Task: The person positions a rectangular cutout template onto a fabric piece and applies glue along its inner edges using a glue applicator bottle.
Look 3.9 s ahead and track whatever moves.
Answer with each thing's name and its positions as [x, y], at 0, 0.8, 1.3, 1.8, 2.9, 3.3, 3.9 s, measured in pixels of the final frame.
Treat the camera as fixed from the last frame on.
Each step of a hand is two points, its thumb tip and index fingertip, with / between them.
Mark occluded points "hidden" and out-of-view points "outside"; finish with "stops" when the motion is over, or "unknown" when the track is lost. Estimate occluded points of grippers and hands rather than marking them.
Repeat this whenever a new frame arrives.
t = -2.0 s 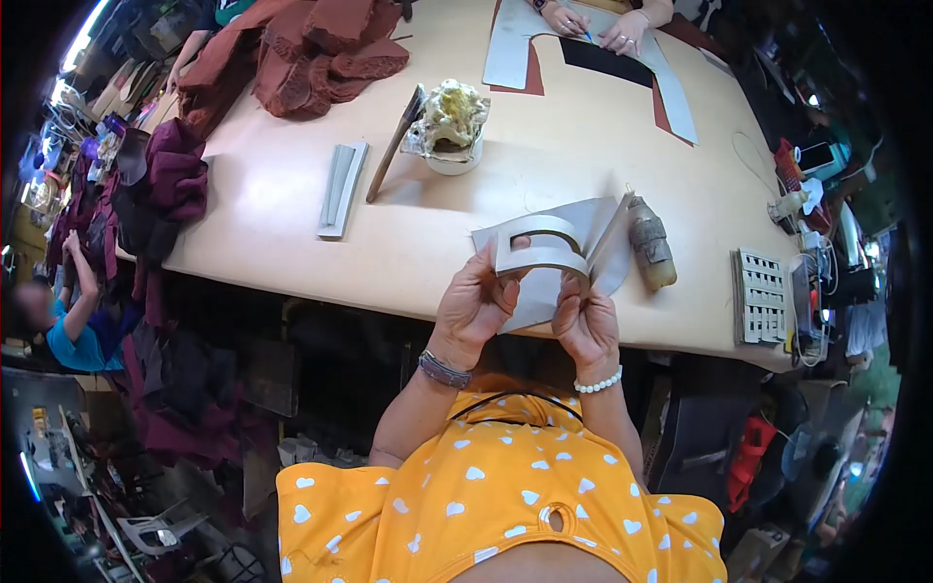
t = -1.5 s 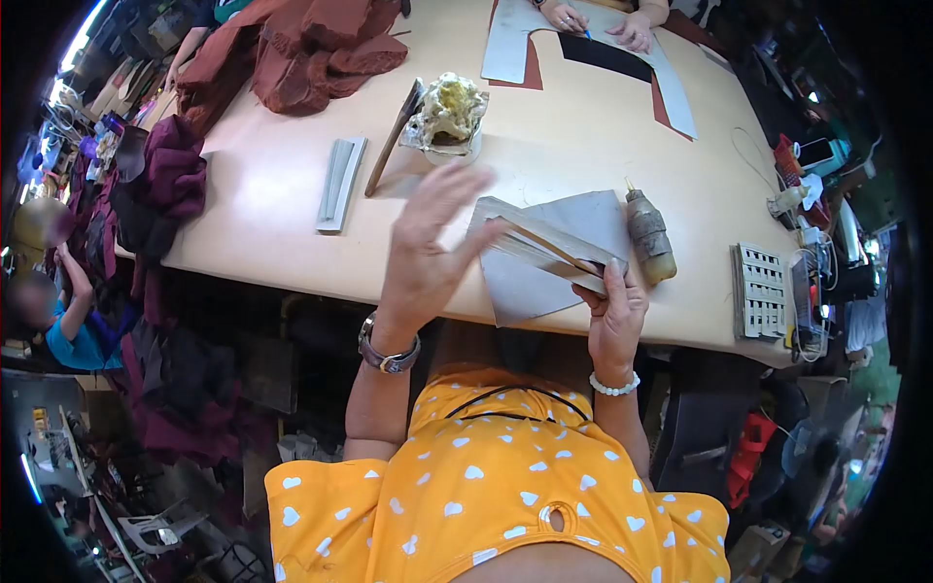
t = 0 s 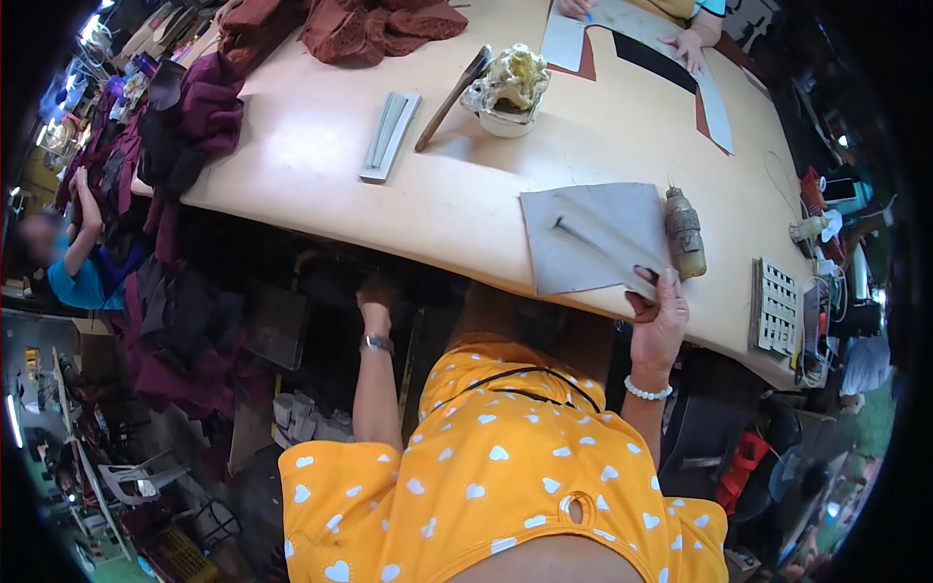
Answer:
glue applicator bottle: [684, 232] [684, 232] [684, 232] [684, 232] [704, 233] [703, 237] [695, 229]
stack of grey slotted rectangular pieces: [601, 245] [565, 269] [576, 281] [591, 242] [605, 229] stops
left hand: [388, 277]/[392, 276] [504, 264]/[522, 266] [500, 263]/[514, 260] [538, 229]/[539, 223] [568, 268]/[567, 214] [561, 268]/[551, 207] [562, 267]/[551, 208]
right hand: [669, 274]/[654, 264] [619, 274]/[605, 260] [651, 266]/[624, 254] [668, 230]/[653, 213] [727, 262]/[730, 246] [722, 255]/[732, 249] [710, 246]/[727, 238]

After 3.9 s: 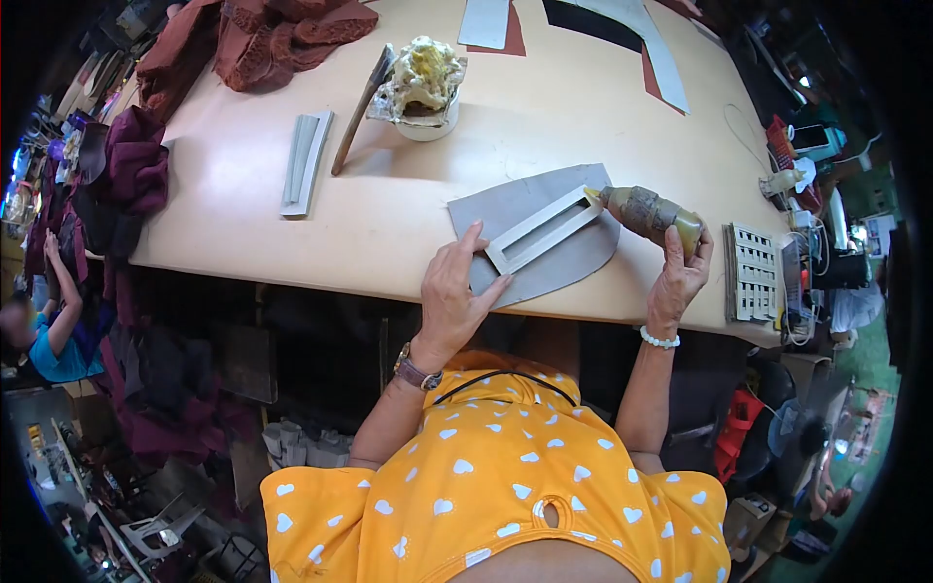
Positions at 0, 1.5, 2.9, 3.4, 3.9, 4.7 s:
glue applicator bottle: [652, 216] [664, 249] [669, 200] [641, 184] stops
right hand: [672, 229]/[691, 216] [693, 266]/[697, 256] [700, 232]/[695, 220] [608, 209]/[608, 194] [616, 202]/[610, 190] [625, 197]/[616, 189]

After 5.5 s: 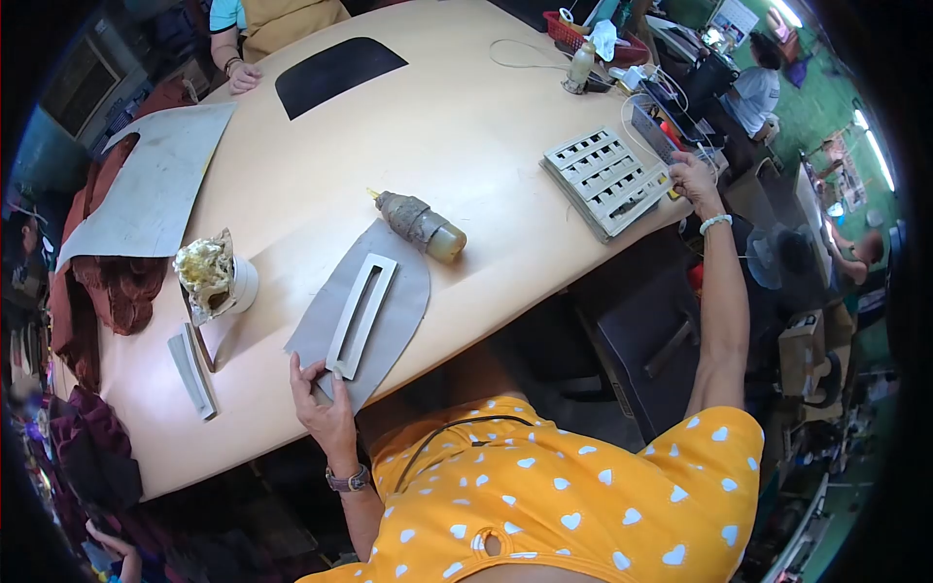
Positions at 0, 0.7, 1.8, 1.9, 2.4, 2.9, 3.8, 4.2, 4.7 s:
glue applicator bottle: [420, 226] [419, 224] [431, 238] [429, 240] [414, 272] [378, 349] [455, 260] [413, 345] [424, 214]
stack of grey slotted rectangular pieces: [360, 315] [356, 318] [346, 324] stops
right hand: [670, 170]/[670, 154] [434, 253]/[455, 207] [449, 237]/[462, 211] [446, 238]/[460, 211] [431, 271]/[441, 238] [395, 348]/[400, 310] [478, 262]/[485, 240] [433, 347]/[439, 314] [452, 227]/[457, 211]

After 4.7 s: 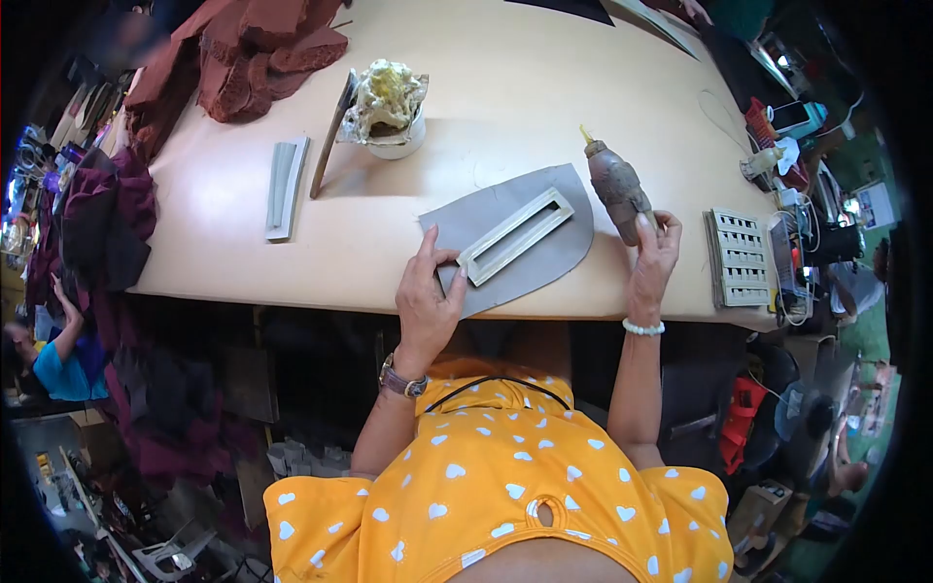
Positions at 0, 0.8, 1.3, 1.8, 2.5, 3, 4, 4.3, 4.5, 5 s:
glue applicator bottle: [620, 189] [604, 183] [604, 183] [604, 183] [604, 183] [604, 183] [628, 219] [627, 218] [620, 217] [614, 217]
grey slotted rectangular piece: hidden [514, 231] [514, 231] [569, 218] [767, 264] [762, 265] hidden hidden hidden hidden
left hand: [459, 272]/[434, 226] [465, 273]/[439, 227] [463, 274]/[439, 228] [462, 275]/[440, 230] [463, 273]/[437, 228] [462, 274]/[438, 230] [474, 285]/[442, 227] stops
right hand: [643, 217]/[649, 207] [576, 209]/[574, 189] [577, 207]/[573, 193] [641, 193]/[633, 192] [774, 302]/[779, 299] [776, 304]/[778, 301] [656, 231]/[667, 211] [645, 229]/[665, 214] [636, 226]/[661, 210] [632, 225]/[654, 207]

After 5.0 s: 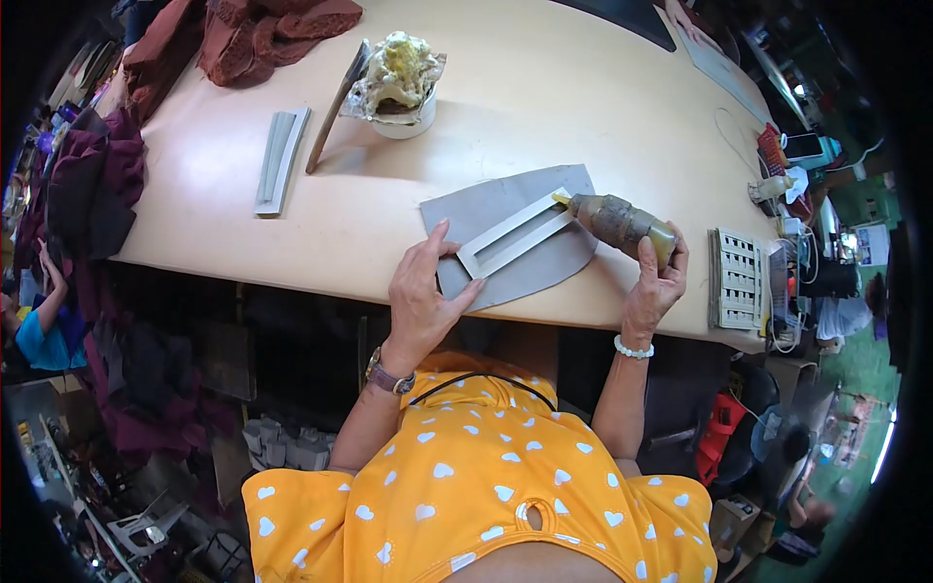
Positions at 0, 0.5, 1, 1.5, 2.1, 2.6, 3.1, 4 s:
glue applicator bottle: [624, 227] [546, 272] [641, 250] [622, 255] [590, 273] [612, 171] [617, 187] [617, 187]
grey slotted rectangular piece: hidden hidden hidden hidden hidden hidden [517, 231] [768, 281]
left hand: [473, 282]/[445, 219] [473, 282]/[436, 217] [474, 280]/[432, 213] [475, 282]/[439, 217] [447, 262]/[450, 243] [464, 267]/[438, 216] stops
right hand: [643, 239]/[667, 222] [563, 289]/[598, 258] [670, 269]/[676, 256] [645, 272]/[663, 257] [630, 289]/[620, 267] [609, 212]/[615, 195] [583, 214]/[583, 198] [758, 326]/[767, 319]

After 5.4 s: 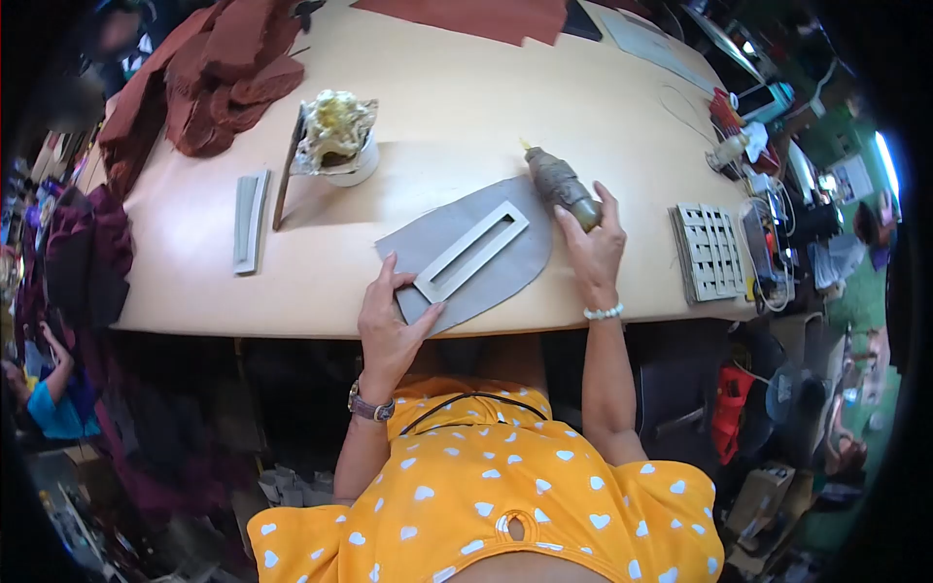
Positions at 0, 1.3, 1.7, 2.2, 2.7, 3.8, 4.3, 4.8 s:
glue applicator bottle: [563, 187] [566, 233] [503, 282] [591, 249] [588, 252] [432, 209] [392, 200] [399, 181]
right hand: [559, 211]/[597, 185] [582, 236]/[598, 225] [515, 293]/[546, 266] [616, 262]/[626, 252] [604, 262]/[619, 250] [432, 244]/[415, 209] [382, 206]/[386, 187] [412, 222]/[372, 172]

